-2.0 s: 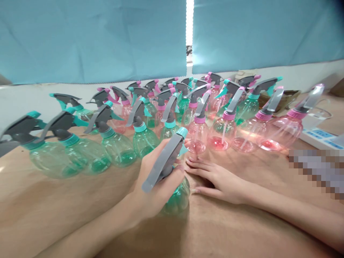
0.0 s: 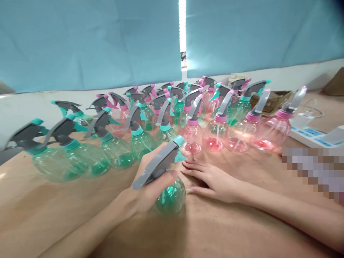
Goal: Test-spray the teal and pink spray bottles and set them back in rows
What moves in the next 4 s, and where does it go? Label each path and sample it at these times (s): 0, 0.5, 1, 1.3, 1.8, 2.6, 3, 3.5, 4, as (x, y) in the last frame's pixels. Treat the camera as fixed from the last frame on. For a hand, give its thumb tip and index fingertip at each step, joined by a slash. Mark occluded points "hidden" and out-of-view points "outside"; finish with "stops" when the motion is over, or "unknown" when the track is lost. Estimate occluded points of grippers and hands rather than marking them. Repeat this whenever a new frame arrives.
teal spray bottle with grey head: (168, 182) (170, 182) (168, 182) (156, 193) (47, 240) (5, 189) (30, 172) (24, 174) (20, 168)
teal spray bottle with grey head: (51, 157) (51, 157) (51, 157) (51, 157) (51, 157) (51, 157) (52, 168) (53, 169) (42, 181)
right hand: (189, 192)/(181, 170) (189, 193)/(180, 170) (187, 192)/(179, 172) (179, 187)/(179, 182) (92, 191)/(94, 184) (34, 185)/(54, 154) (35, 179)/(55, 146) (38, 178)/(55, 161) (24, 194)/(42, 170)

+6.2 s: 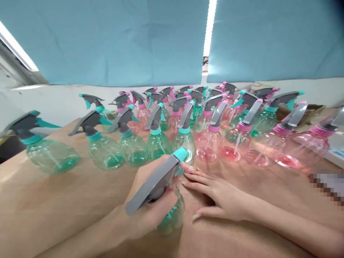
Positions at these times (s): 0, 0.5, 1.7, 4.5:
teal spray bottle with grey head: (164, 199) (166, 197) (165, 197) (168, 187)
left hand: (173, 186)/(190, 173) (176, 181)/(189, 177) (177, 183)/(183, 181) (177, 178)/(186, 160)
right hand: (197, 224)/(182, 183) (195, 218)/(182, 183) (195, 211)/(182, 184) (195, 212)/(182, 183)

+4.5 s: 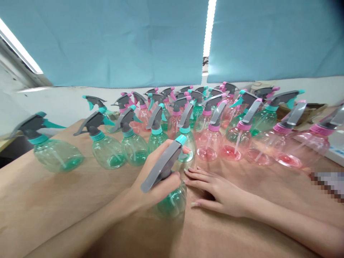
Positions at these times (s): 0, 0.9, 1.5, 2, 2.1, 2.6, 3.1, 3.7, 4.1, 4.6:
left hand: (177, 176)/(186, 158) (178, 179)/(186, 155) (174, 181)/(174, 155) (179, 176)/(188, 152) (178, 176)/(190, 153) (181, 177)/(190, 154) (180, 175)/(190, 154) (180, 175)/(195, 153) (179, 176)/(189, 167) (178, 172)/(189, 151)

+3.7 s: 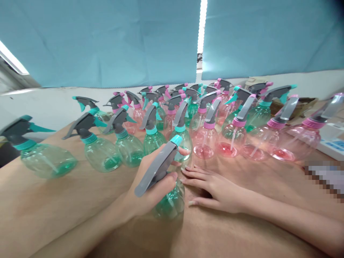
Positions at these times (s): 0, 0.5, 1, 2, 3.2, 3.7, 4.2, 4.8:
teal spray bottle with grey head: (166, 186) (165, 187) (166, 185) (166, 184) hidden (167, 186) (148, 198) (126, 213)
left hand: (176, 176)/(190, 153) (174, 177)/(184, 167) (173, 173)/(184, 151) (174, 173)/(188, 149) unknown
right hand: (193, 209)/(180, 182) (192, 209)/(180, 181) (193, 209)/(181, 182) (193, 208)/(181, 182) (193, 209)/(180, 182) (193, 208)/(181, 181) (193, 208)/(181, 182) (174, 209)/(170, 188)

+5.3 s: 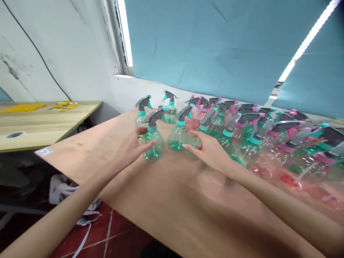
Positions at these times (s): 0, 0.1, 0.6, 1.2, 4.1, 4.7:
teal spray bottle with grey head: (153, 139) (155, 137) (159, 128) (160, 126) (218, 127) (218, 127)
teal spray bottle with grey head: (179, 133) (179, 133) (179, 132) (179, 133) (249, 194) (251, 194)
left hand: (156, 140)/(150, 131) (157, 136)/(151, 129) (160, 129)/(156, 123) (161, 127)/(158, 120) (274, 193)/(290, 172) (274, 194)/(284, 182)
right hand: (186, 145)/(188, 131) (182, 141)/(185, 127) (173, 127)/(184, 116) (174, 129)/(180, 120) (255, 204)/(244, 184) (256, 204)/(244, 184)

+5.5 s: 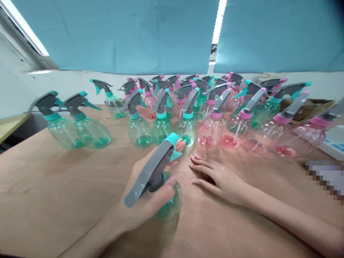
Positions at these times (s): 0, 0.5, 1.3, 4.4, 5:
left hand: (175, 181)/(186, 148) (174, 180)/(187, 149) (174, 183)/(189, 150) (177, 186)/(186, 156) (175, 177)/(177, 167)

